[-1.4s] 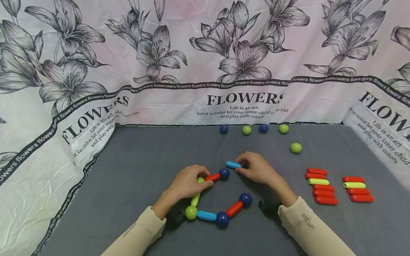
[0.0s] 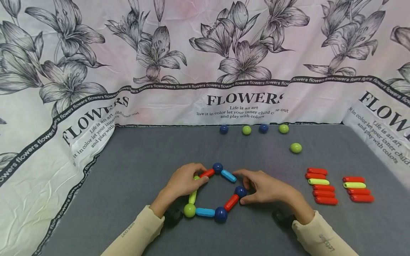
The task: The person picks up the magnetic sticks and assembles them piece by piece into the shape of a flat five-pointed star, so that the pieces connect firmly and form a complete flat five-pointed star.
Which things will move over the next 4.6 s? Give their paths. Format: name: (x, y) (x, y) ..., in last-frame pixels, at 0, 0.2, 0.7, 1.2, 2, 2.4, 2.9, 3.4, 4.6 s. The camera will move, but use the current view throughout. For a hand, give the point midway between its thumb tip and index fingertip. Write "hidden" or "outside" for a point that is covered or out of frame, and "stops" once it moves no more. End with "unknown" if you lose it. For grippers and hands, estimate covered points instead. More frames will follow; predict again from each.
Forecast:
magnetic stick and ball assembly: (215, 193) (214, 194) (216, 195) (217, 195) (218, 196) (221, 193) (203, 193) (218, 190) (220, 192)
dark blue magnetic ball: (218, 168) (219, 169) (221, 170) (222, 171) (222, 172) (217, 168) (224, 187) (237, 204) (236, 213)
light blue magnetic stick: (229, 176) (230, 178) (229, 180) (231, 180) (231, 180) (229, 174) (220, 200) (223, 209) (220, 213)
left hand: (211, 175) (212, 177) (214, 179) (215, 179) (216, 179) (215, 179) (197, 164) (208, 163) (212, 178)
right hand: (239, 187) (238, 187) (234, 183) (235, 179) (237, 188) (239, 175) (240, 187) (232, 189) (234, 184)

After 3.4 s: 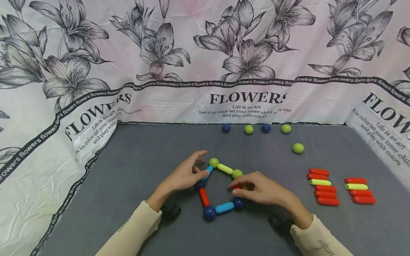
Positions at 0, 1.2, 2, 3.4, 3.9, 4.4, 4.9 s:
dark blue magnetic ball: (238, 203) (238, 212) (235, 218) (240, 213) (238, 211) (236, 205) (236, 203)
light blue magnetic stick: (224, 208) (222, 212) (219, 215) (224, 212) (222, 210) (220, 203) (220, 201)
left hand: (210, 162) (214, 177) (212, 177) (213, 181) (211, 178) (211, 173) (220, 178)
right hand: (234, 188) (236, 183) (237, 188) (235, 180) (235, 179) (236, 175) (237, 172)

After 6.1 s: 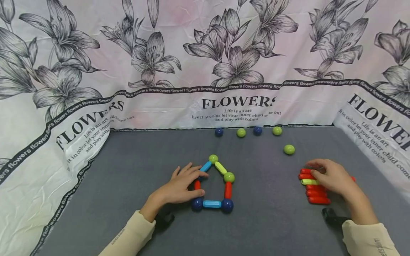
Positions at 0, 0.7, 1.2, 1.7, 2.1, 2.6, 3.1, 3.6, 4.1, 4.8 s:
dark blue magnetic ball: (227, 206) (227, 206) (227, 206) (227, 206) (224, 205) (223, 205) (217, 201) stops
light blue magnetic stick: (212, 204) (212, 204) (212, 204) (210, 203) (210, 202) (209, 202) (202, 198) stops
red magnetic stick: (310, 171) (274, 170) (245, 193) (243, 199) (240, 202) (238, 201) (230, 196) stops
red magnetic stick: (308, 176) (308, 176) (308, 176) (308, 176) (308, 176) (308, 176) (303, 178) (300, 178) (284, 176) (250, 180)
left hand: (210, 183) (209, 183) (211, 185) (219, 203) (215, 205) (213, 205) (207, 202) stops
right hand: (308, 167) (272, 170) (244, 193) (241, 200) (239, 201) (237, 200) (267, 175) (294, 177) (282, 176) (249, 181)

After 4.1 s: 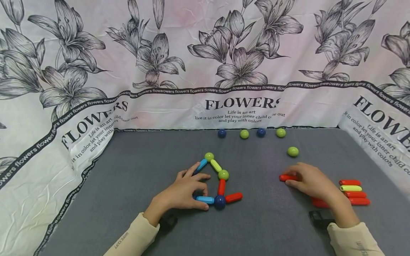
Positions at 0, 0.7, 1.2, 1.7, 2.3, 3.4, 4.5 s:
dark blue magnetic ball: (220, 203) (219, 203) (219, 202) (219, 202) (219, 202) (215, 199) (209, 199)
red magnetic stick: (234, 198) (234, 198) (234, 198) (234, 198) (234, 198) (228, 194) (223, 196)
red magnetic stick: (288, 178) (254, 182) (242, 181) (236, 182) (235, 182) (227, 181) (226, 185)
left hand: (210, 203) (211, 203) (225, 194) (228, 199) (228, 200) (225, 197) (220, 200)
right hand: (285, 178) (252, 183) (240, 182) (235, 182) (234, 183) (231, 194) (256, 158)

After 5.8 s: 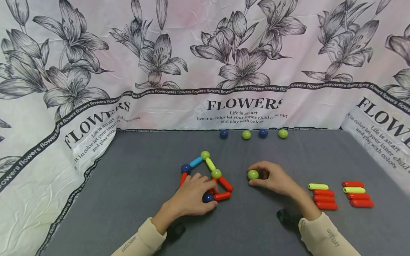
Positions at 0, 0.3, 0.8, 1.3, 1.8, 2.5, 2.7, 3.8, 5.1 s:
dark blue magnetic ball: (208, 198) (207, 198) (207, 198) (207, 197) (207, 197) (207, 197) (207, 196) (200, 191) hidden
red magnetic stick: (222, 196) (221, 197) (220, 196) (220, 196) (220, 195) (221, 195) (221, 195) (211, 198) (206, 200)
red magnetic stick: (226, 184) (225, 185) (224, 184) (224, 184) (223, 183) (224, 182) (224, 182) (223, 190) (219, 194)
green magnetic ball: (253, 175) (242, 185) (237, 193) (235, 194) (234, 193) (234, 192) (234, 191) (224, 204) (215, 209)
left hand: (220, 199) (220, 199) (220, 198) (220, 198) (219, 198) (220, 198) (221, 196) (212, 195) (215, 183)
right hand: (251, 176) (241, 186) (237, 193) (235, 195) (233, 194) (233, 192) (233, 190) (236, 193) (236, 193)

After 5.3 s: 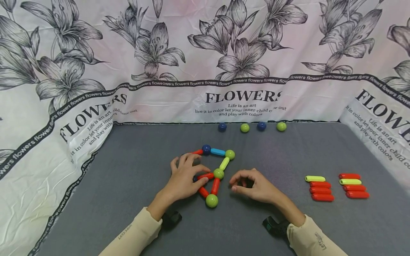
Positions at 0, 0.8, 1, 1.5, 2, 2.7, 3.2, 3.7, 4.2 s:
yellow-green magnetic stick: (315, 178) (315, 178) (315, 178) (315, 178) (313, 178) (311, 178) (293, 175) (256, 176) (235, 180)
left hand: (213, 175) (207, 176) (206, 176) (206, 177) (205, 177) (204, 177) (205, 177) (210, 177) (214, 175)
right hand: (234, 186) (234, 187) (234, 187) (250, 177) (295, 170) (307, 178) (289, 176) (254, 177) (234, 181)

